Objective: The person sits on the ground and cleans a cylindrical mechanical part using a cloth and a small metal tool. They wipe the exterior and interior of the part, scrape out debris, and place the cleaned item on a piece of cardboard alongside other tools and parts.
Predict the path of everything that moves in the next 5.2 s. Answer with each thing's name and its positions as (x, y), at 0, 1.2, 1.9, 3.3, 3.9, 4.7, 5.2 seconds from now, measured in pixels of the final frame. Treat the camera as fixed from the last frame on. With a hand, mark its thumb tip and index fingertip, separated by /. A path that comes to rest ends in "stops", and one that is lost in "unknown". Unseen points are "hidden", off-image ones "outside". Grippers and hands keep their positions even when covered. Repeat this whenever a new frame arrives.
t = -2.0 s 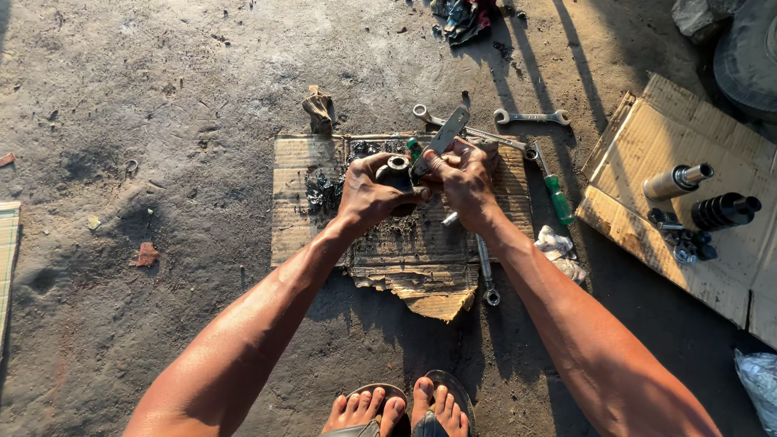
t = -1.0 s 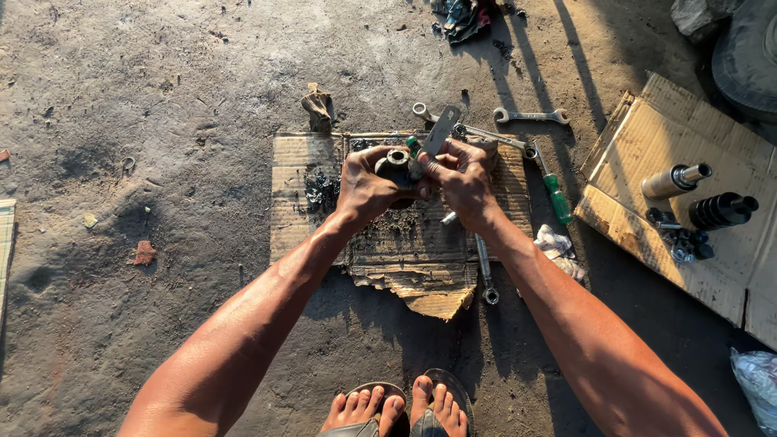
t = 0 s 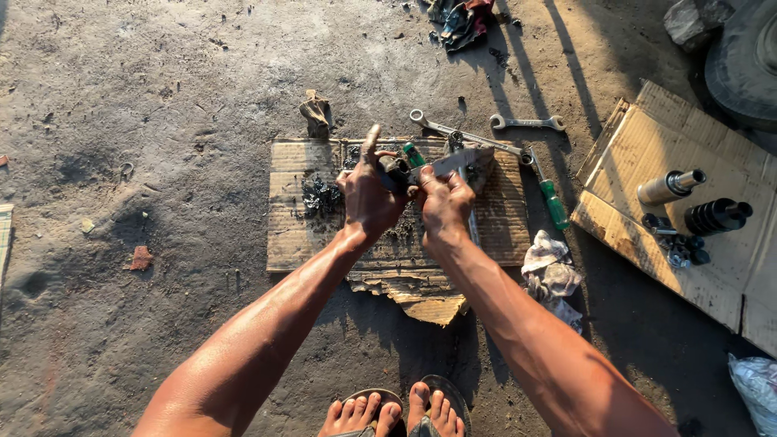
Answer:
black cylindrical mechanical part: (396, 177) (409, 193) (387, 190) (387, 180) (384, 179) (384, 159) (396, 151)
flat metal scraper blade: (447, 164) (436, 154) (456, 154) (435, 154) (433, 152) (432, 138) (459, 131)
left hand: (413, 185)/(369, 127) (423, 219)/(401, 136) (371, 141)/(399, 163) (373, 135)/(376, 163) (369, 130)/(366, 165) (374, 110)/(372, 141) (405, 145)/(400, 143)
right hand: (423, 171)/(419, 176) (418, 165)/(420, 167) (439, 163)/(440, 168) (414, 167)/(412, 172) (412, 165)/(410, 169) (411, 154)/(408, 152) (438, 140)/(435, 147)

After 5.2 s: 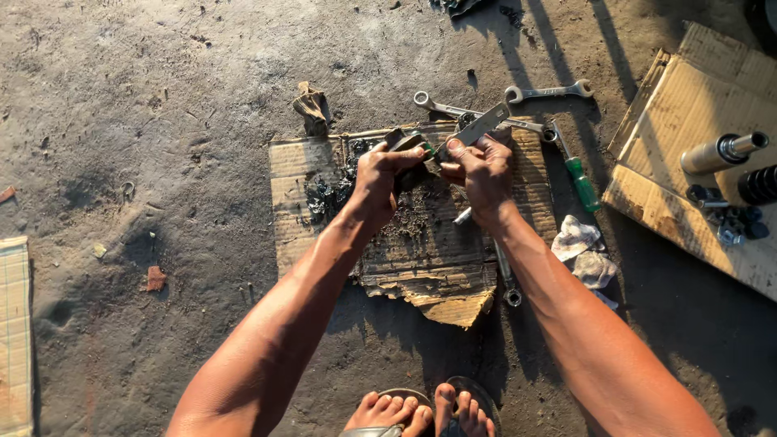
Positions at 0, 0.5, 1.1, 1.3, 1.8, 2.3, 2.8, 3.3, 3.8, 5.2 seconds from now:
black cylindrical mechanical part: (409, 159) (402, 164) (404, 174) (405, 173) (404, 174) (401, 179) (411, 181) (406, 182) (408, 184) (414, 180)
flat metal scraper blade: (475, 130) (463, 143) (472, 145) (468, 145) (467, 146) (447, 150) (465, 142) (445, 149) (458, 139) (454, 145)
left hand: (417, 152)/(413, 150) (421, 166)/(426, 146) (423, 182)/(422, 149) (423, 177)/(418, 150) (420, 167)/(417, 157) (418, 155)/(405, 158) (420, 148)/(418, 154) (414, 145)/(415, 155) (412, 150)/(418, 154) (420, 143)/(422, 151)
right hand: (453, 142)/(451, 150) (446, 154)/(442, 156) (453, 159)/(449, 164) (449, 161)/(446, 168) (444, 159)/(442, 165) (427, 171)/(428, 171) (441, 159)/(439, 162) (429, 171)/(429, 171) (438, 160)/(440, 166) (437, 165)/(437, 168)

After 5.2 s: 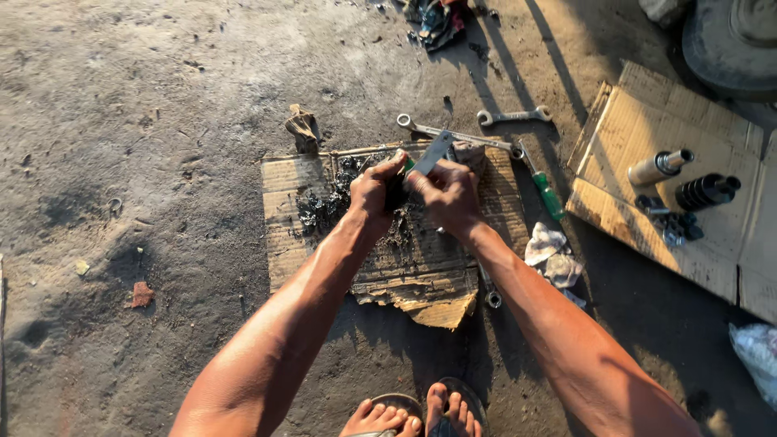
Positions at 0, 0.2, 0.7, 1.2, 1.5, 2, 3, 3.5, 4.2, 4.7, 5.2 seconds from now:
black cylindrical mechanical part: (393, 188) (400, 173) (395, 180) (393, 182) (394, 186) (391, 188) (394, 182) (394, 179) (396, 181) stops
flat metal scraper blade: (431, 155) (458, 138) (443, 146) (445, 146) (439, 148) (431, 152) (453, 145) (452, 141) (447, 148) (438, 145) (431, 152)
right hand: (416, 174)/(416, 176) (435, 154)/(432, 160) (420, 164)/(420, 169) (421, 161)/(421, 168) (417, 167)/(417, 170) (412, 176)/(410, 174) (432, 162)/(431, 166) (425, 158)/(426, 167) (424, 164)/(424, 168) (417, 164)/(417, 168) (412, 175)/(414, 172)

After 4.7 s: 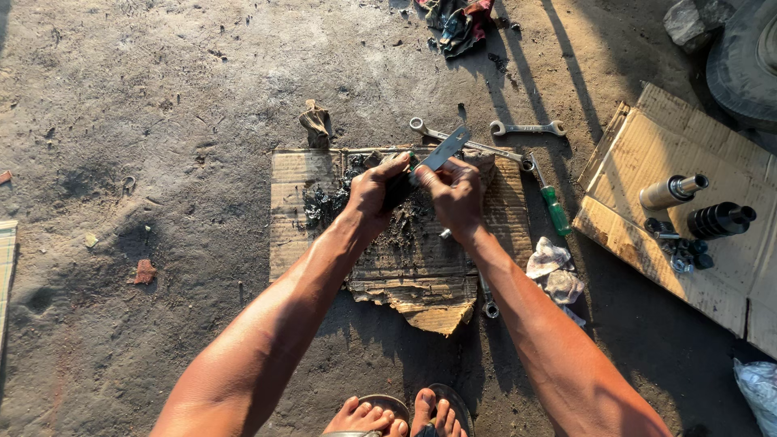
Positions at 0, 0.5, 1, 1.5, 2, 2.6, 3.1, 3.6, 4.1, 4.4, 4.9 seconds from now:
flat metal scraper blade: (443, 152) (436, 158) (439, 156) (462, 147) (453, 152) (425, 162) (412, 169) (468, 145) (431, 154) (440, 147) (426, 150)
left hand: (402, 156)/(406, 159) (407, 157)/(404, 166) (407, 153)/(410, 164) (409, 164)/(415, 169) (407, 166)/(410, 173) (405, 164)/(403, 173) (402, 163)/(404, 167) (386, 160)/(395, 169) (394, 157)/(404, 167) stops
right hand: (421, 170)/(420, 173) (415, 180)/(417, 177) (418, 173)/(418, 173) (438, 164)/(438, 168) (430, 170)/(431, 177) (412, 175)/(411, 172) (405, 180)/(403, 170) (444, 155)/(443, 160) (407, 168)/(408, 172) (415, 162)/(414, 159) (403, 178)/(405, 171)

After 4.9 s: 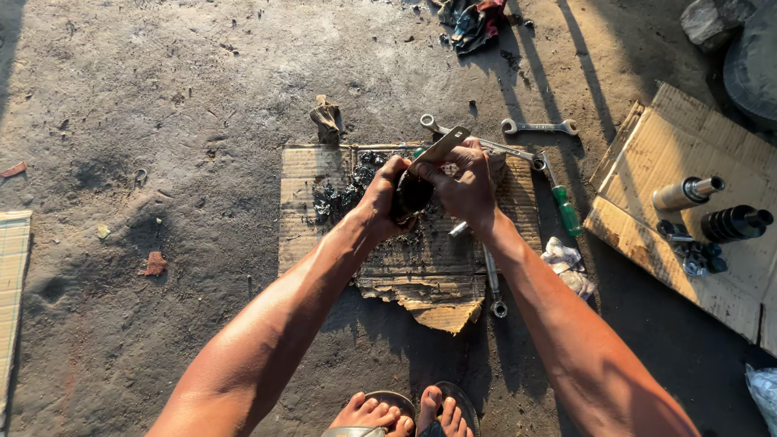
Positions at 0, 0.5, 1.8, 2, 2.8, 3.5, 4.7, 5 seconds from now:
black cylindrical mechanical part: (412, 193) (410, 198) (402, 186) (400, 186) (408, 194) (405, 197) (405, 172) (401, 166)
flat metal scraper blade: (438, 149) (422, 157) (417, 189) (456, 150) (434, 147) (437, 168) (463, 144) (447, 158)
left hand: (407, 161)/(417, 173) (405, 160)/(414, 178) (401, 160)/(408, 177) (394, 156)/(405, 171) (412, 166)/(406, 185) (408, 166)/(407, 187) (391, 145)/(405, 152) (382, 142)/(400, 152)
right hand: (415, 176)/(416, 170) (410, 186)/(410, 173) (417, 213)/(410, 211) (436, 168)/(440, 166) (431, 164)/(423, 159) (435, 184)/(428, 185) (460, 172)/(445, 162) (438, 180)/(429, 173)

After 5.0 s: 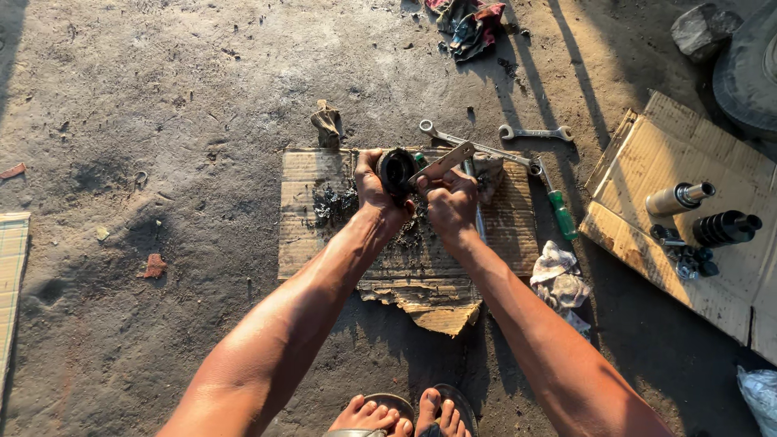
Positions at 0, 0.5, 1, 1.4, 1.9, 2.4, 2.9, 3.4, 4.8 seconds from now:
black cylindrical mechanical part: (396, 172) (391, 170) (368, 168) (391, 200) (385, 212) stops
flat metal scraper blade: (442, 164) (434, 168) (482, 154) (472, 168) (435, 156) (408, 145) (356, 195) (322, 245) (352, 251)
stained white cloth: (560, 282) (560, 282) (560, 282) (560, 282) (560, 282) (560, 282) (560, 282) (544, 328) (424, 185)
left hand: (377, 148)/(395, 158) (369, 148)/(398, 154) (380, 156)/(366, 155) (406, 228)/(389, 180) (439, 156)/(432, 155) (410, 132)/(407, 136) (359, 171)/(356, 183) (334, 225)/(323, 214) (316, 106)/(417, 120)
right hand: (433, 185)/(424, 179) (422, 188)/(416, 184) (461, 171)/(456, 175) (452, 170)/(445, 188) (424, 183)/(425, 187) (413, 210)/(415, 203) (433, 208)/(416, 195) (512, 270)/(524, 254) (441, 115)/(427, 115)

